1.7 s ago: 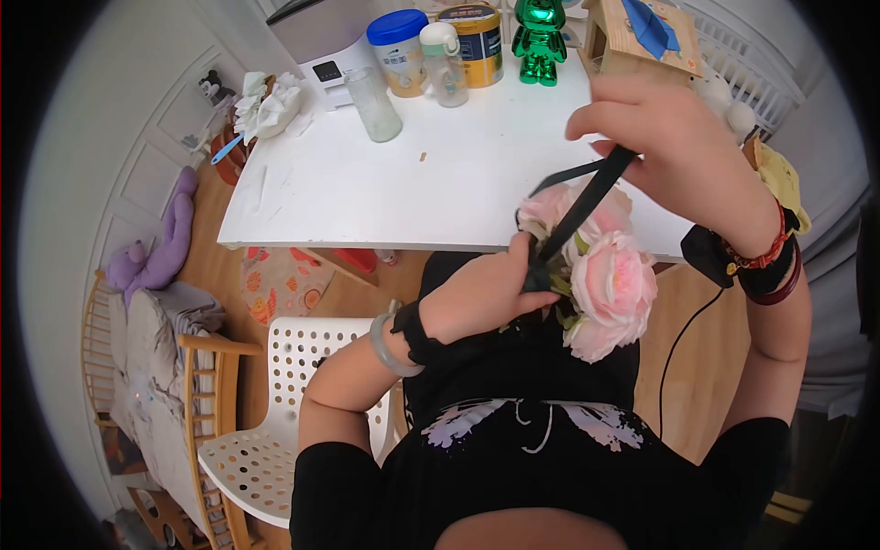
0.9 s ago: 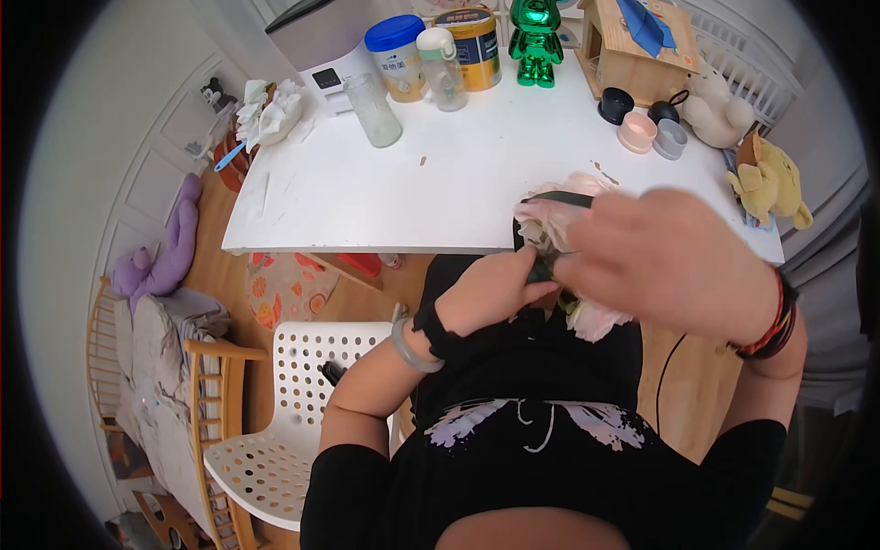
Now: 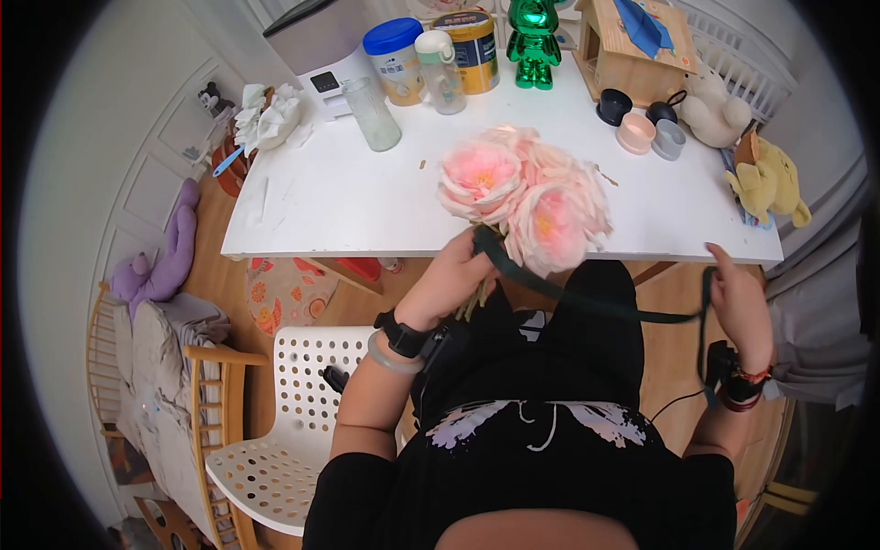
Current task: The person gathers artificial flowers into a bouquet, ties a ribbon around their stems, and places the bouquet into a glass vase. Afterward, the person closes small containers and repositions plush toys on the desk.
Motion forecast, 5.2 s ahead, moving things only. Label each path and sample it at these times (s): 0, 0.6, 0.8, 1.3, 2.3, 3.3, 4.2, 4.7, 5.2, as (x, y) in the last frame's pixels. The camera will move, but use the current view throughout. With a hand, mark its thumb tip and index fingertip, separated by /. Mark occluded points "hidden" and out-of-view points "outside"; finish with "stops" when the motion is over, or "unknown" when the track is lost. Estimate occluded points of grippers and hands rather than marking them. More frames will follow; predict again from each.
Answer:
pink artificial rose bouquet: (517, 213) (578, 240) (571, 234) (565, 225) (558, 218) (571, 221) (582, 232) (595, 274) (603, 291)
dark green ribbon: (564, 294) (542, 278) (536, 273) (531, 260) (532, 249) (550, 264) (563, 278) (568, 289) (573, 298)
left hand: (498, 248)/(502, 247) (562, 277)/(564, 265) (558, 272)/(561, 256) (547, 257)/(548, 243) (538, 259)/(532, 246) (535, 231)/(553, 276) (552, 255)/(576, 291) (558, 290)/(565, 280) (564, 298)/(572, 327)
right hand: (715, 281)/(709, 250) (560, 292)/(567, 243) (558, 289)/(570, 242) (566, 274)/(570, 236) (570, 271)/(567, 254) (579, 255)/(572, 258) (571, 274)/(564, 285) (626, 293)/(610, 257) (591, 317)/(572, 300)

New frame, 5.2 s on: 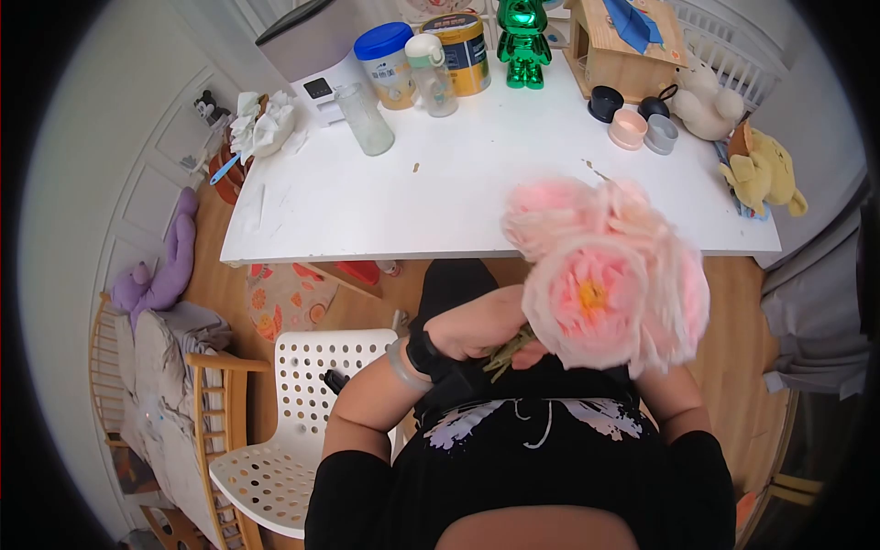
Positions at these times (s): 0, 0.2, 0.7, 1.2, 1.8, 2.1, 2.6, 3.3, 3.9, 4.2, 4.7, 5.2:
pink artificial rose bouquet: (595, 286) (633, 349) (624, 322) (577, 261) (500, 144) (518, 150) (533, 172) (566, 207) (560, 199) (561, 201) (575, 225) (618, 262)
dark green ribbon: (568, 295) (571, 298) (573, 261) (656, 259) (577, 225) (511, 201) (514, 216) (533, 236) (542, 245) (538, 249) (544, 280) (577, 307)
left hand: (557, 294)/(566, 323) (587, 336)/(576, 370) (589, 318)/(573, 348) (552, 269)/(552, 289) (477, 185)/(468, 181) (497, 194)/(485, 190) (516, 215)/(497, 204) (533, 240)/(539, 253) (520, 223)/(532, 258) (519, 225)/(530, 262) (542, 244)/(557, 294) (577, 276)/(573, 330)
right hand: (586, 314)/(567, 297) (587, 291)/(570, 283) (579, 203)/(552, 195) unknown

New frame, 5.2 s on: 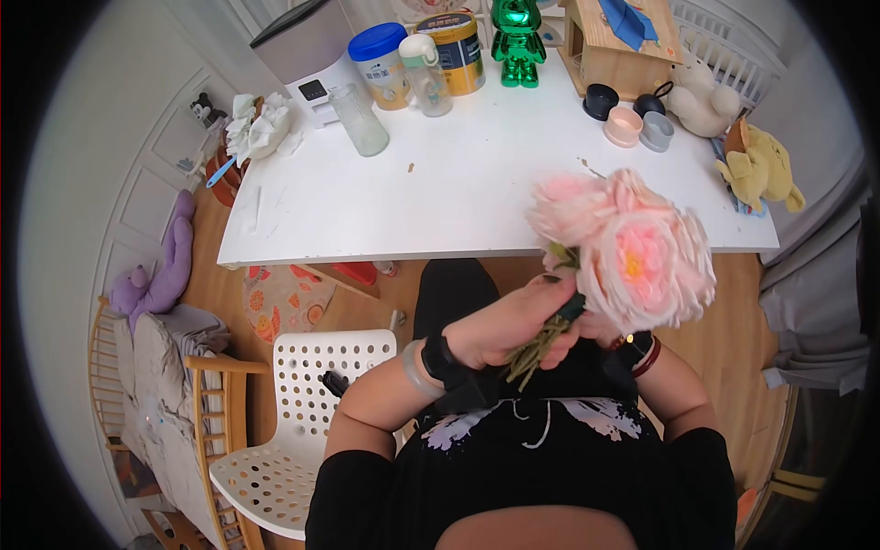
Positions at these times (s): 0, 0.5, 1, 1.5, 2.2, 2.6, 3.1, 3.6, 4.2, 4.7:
pink artificial rose bouquet: (613, 261) (638, 315) (628, 314) (577, 223) (488, 162) (493, 175) (522, 175) (517, 145) (544, 181) (560, 196)
dark green ribbon: (572, 307) (581, 349) (586, 202) (658, 239) (617, 235) (562, 267) (508, 234) (506, 200) (519, 235) (542, 256)
left hand: (572, 275)/(568, 329) (599, 317)/(588, 365) (591, 314)/(574, 352) (559, 252)/(563, 279) (470, 197)/(502, 227) (467, 207)/(502, 240) (490, 204)/(519, 243) (476, 171)/(510, 215) (496, 196)/(531, 249) (524, 224)/(577, 266)
right hand: (554, 280)/(549, 249) (593, 278)/(573, 266) (614, 94)/(569, 75) (833, 238)/(822, 172) (809, 315)/(810, 324) (711, 249)/(709, 238) (537, 233)/(518, 218) (529, 219)/(526, 220) (554, 232)/(553, 214) (564, 242)/(565, 232)

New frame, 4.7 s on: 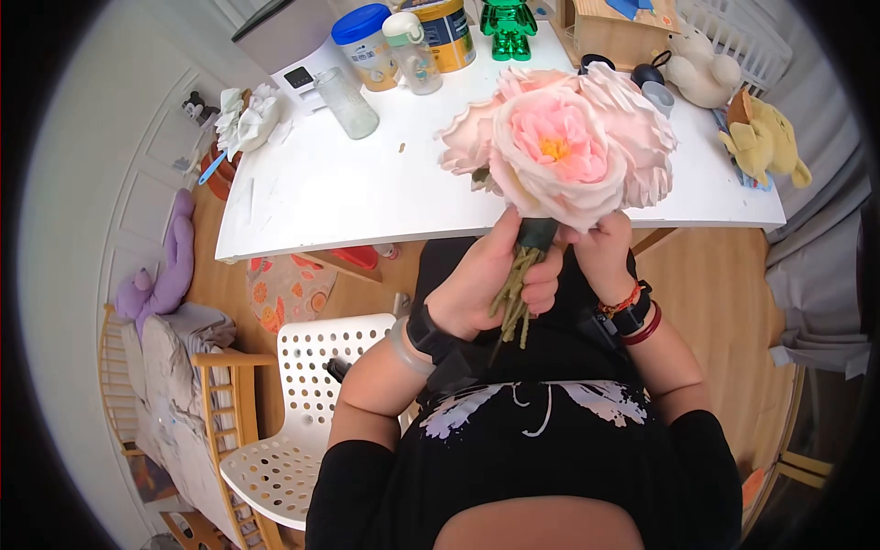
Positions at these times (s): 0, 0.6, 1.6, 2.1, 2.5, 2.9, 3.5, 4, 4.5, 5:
pink artificial rose bouquet: (553, 168) (566, 200) (620, 318) (633, 350) (645, 297) (528, 237) (499, 123) (499, 117) (532, 142) (560, 167)
dark green ribbon: (538, 232) (536, 248) (558, 260) (567, 253) (578, 245) (532, 220) (585, 102) (591, 171) (519, 199) (538, 218)
left hand: (515, 199)/(574, 242) (526, 219)/(548, 233) (568, 320)/(574, 312) (582, 332)/(611, 325) (597, 274)/(587, 300) (543, 201)/(547, 233) (493, 153)/(506, 174) (461, 152)/(501, 174) (500, 169)/(528, 194) (522, 192)/(545, 213)
right hand: (561, 217)/(562, 206) (568, 275)/(567, 234) (562, 209)/(551, 246) (584, 275)/(577, 284) (593, 235)/(583, 217) (576, 207)/(572, 187) (711, 110)/(706, 81) (746, 204)/(743, 186) (606, 262)/(606, 212) (556, 236)/(546, 215)

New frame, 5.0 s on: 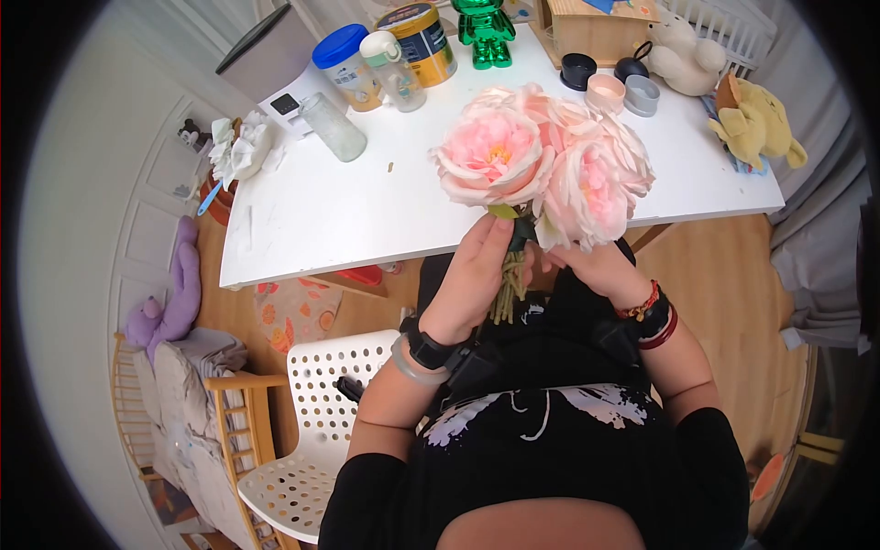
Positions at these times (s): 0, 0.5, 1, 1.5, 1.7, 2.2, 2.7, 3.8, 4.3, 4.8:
pink artificial rose bouquet: (539, 179) (548, 200) (567, 223) (589, 226) (616, 262) (618, 319) (621, 377) (548, 203) (507, 224) (572, 272)
dark green ribbon: (523, 231) (521, 252) (523, 277) (555, 291) (563, 314) (550, 317) hidden (520, 261) (633, 260) hidden
left hand: (502, 209)/(529, 226) (503, 223)/(534, 250) (527, 237)/(549, 285) (562, 253)/(569, 305) (582, 268)/(577, 320) (570, 337)/(564, 322) (565, 374)/(588, 361) (545, 272)/(554, 274) (499, 264)/(503, 219) (534, 297)/(537, 249)
right hand: (543, 248)/(532, 227) (566, 250)/(569, 200) (566, 244)/(558, 208) (557, 250)/(550, 213) (565, 234)/(557, 194) (613, 219)/(593, 194) (589, 309)/(556, 316) (577, 305)/(589, 298) (636, 284)/(632, 276) (641, 280)/(632, 245)

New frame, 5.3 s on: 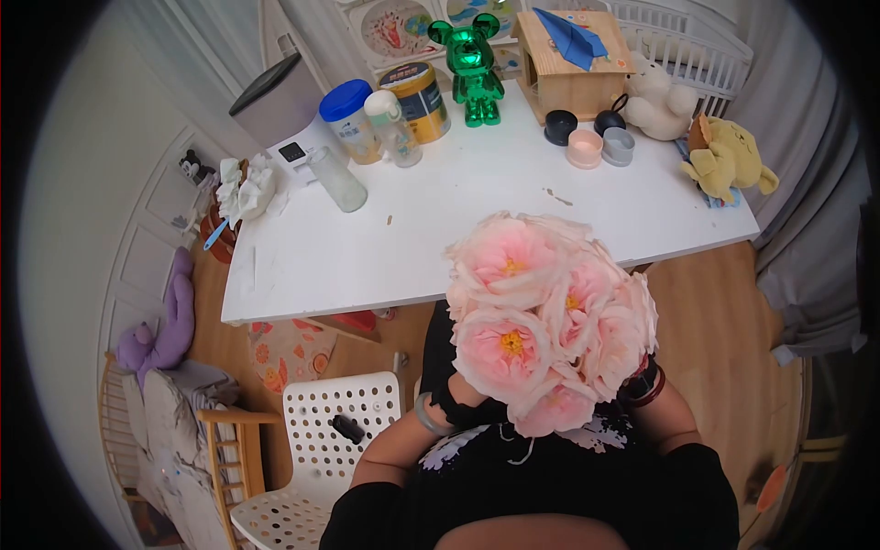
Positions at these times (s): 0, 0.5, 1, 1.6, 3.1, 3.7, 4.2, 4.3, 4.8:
pink artificial rose bouquet: (547, 323) (525, 300) (533, 338) (519, 259) (503, 216) (494, 215) stops
left hand: (532, 353)/(544, 316) (508, 366)/(527, 336) (496, 366)/(522, 343) (522, 313)/(542, 305) (500, 247)/(487, 257) (509, 260)/(503, 231) (498, 247)/(505, 228) (497, 247)/(504, 229) (497, 261)/(498, 239)
right hand: (577, 322)/(575, 303) (541, 316)/(537, 287) (539, 304)/(532, 263) (532, 292)/(539, 241) (514, 245)/(517, 243) (507, 244)/(511, 240) (505, 244)/(509, 242) (506, 246)/(508, 243) (502, 251)/(502, 247)

